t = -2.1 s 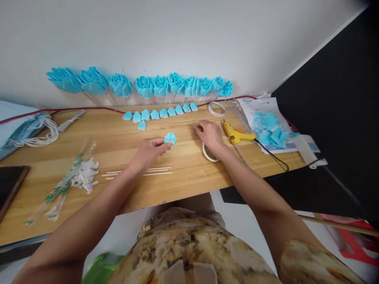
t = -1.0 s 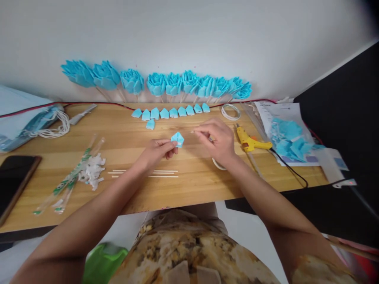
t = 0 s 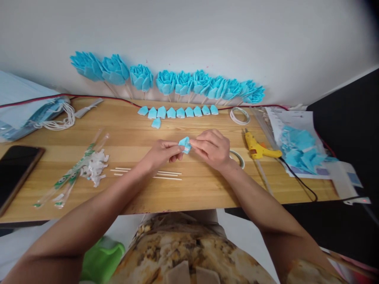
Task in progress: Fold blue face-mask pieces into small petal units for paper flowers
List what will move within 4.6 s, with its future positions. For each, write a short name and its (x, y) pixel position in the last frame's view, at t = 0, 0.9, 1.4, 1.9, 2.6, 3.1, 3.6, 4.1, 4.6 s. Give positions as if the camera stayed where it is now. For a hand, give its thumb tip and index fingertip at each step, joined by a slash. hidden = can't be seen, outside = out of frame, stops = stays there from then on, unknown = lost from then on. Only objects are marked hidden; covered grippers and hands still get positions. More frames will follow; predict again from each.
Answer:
folded blue mask petal: (185, 144) (185, 141) (186, 143) (187, 145) (190, 148) (184, 136) (184, 139) stops
left hand: (187, 147)/(180, 158) (186, 145)/(179, 157) (189, 150)/(178, 157) (187, 149)/(177, 156) (188, 151)/(183, 155) (183, 140)/(177, 147) (185, 144)/(180, 146) (184, 144)/(180, 147) (185, 143)/(178, 144)
right hand: (193, 144)/(188, 146) (201, 135)/(192, 127) (188, 146)/(182, 131) (190, 141)/(185, 130) (189, 139)/(185, 130) (188, 140)/(188, 144) (185, 145)/(190, 149) stops

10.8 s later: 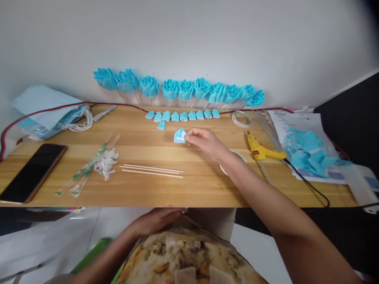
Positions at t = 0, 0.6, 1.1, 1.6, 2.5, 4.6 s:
folded blue mask petal: (180, 136) (178, 137) (184, 144) (179, 138) (148, 124) (151, 124)
left hand: (181, 219)/(189, 214) (177, 144)/(175, 142) (184, 147)/(174, 152) (180, 143)/(170, 149) (144, 128)/(145, 130) (152, 125)/(156, 121)
right hand: (185, 137)/(187, 142) (181, 140)/(183, 142) (186, 139)/(186, 142) (182, 138)/(184, 144) (186, 136)/(183, 136) (232, 193)/(219, 183)

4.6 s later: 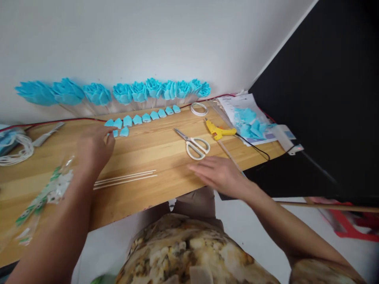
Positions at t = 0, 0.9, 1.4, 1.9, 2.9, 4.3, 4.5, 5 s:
white-handled scissors: (192, 144) (192, 144) (192, 144) (191, 144) (189, 144) (205, 144) stops
bunch of blue mask pieces: hidden (241, 118) (218, 129) (183, 145) (162, 175) stops
left hand: (111, 134)/(115, 129) (118, 159)/(122, 155) (126, 181)/(130, 183) (139, 167)/(146, 162) (146, 174)/(157, 173) (143, 157)/(149, 154) stops
right hand: (197, 173)/(187, 169) (236, 123)/(241, 111) unknown

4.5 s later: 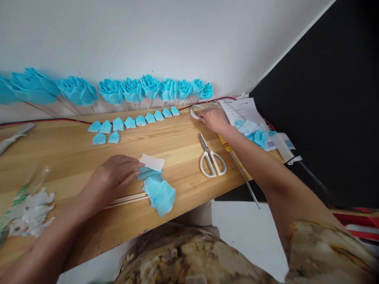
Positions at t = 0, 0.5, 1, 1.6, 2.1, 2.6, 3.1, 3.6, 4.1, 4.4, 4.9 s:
blue and white rectangular mask piece: (152, 163) (152, 163) (152, 164) (143, 164) (140, 154) (152, 137) (155, 138) (146, 152) (132, 156) (133, 153) (133, 163)
left hand: (136, 171)/(143, 167) (138, 169)/(144, 166) (140, 167)/(146, 162) (134, 159)/(136, 162) (143, 164)/(135, 136) (135, 162)/(133, 137) (122, 151)/(132, 138) (110, 149)/(124, 142) (124, 152)/(124, 160) (119, 150)/(125, 157) (132, 158)/(135, 156)
right hand: (200, 118)/(202, 118) (201, 117)/(204, 118) (188, 164)/(183, 157) (145, 161)/(144, 159) (142, 151)/(144, 153) (155, 135)/(158, 141) (156, 136)/(157, 137) (147, 149)/(151, 152) (151, 142)/(144, 154) (143, 153)/(147, 157) (142, 163)/(145, 168)

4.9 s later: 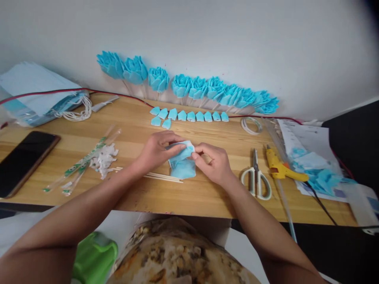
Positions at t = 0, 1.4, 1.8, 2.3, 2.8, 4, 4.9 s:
left hand: (186, 145)/(187, 145) (187, 142)/(179, 146) (185, 141)/(178, 146) (188, 146)/(182, 153) (187, 140)/(181, 147) stops
right hand: (193, 154)/(192, 159) (193, 149)/(196, 154) (194, 149)/(198, 155) (184, 155)/(185, 131) (189, 151)/(188, 133) (195, 145)/(198, 148) (194, 146)/(194, 151)

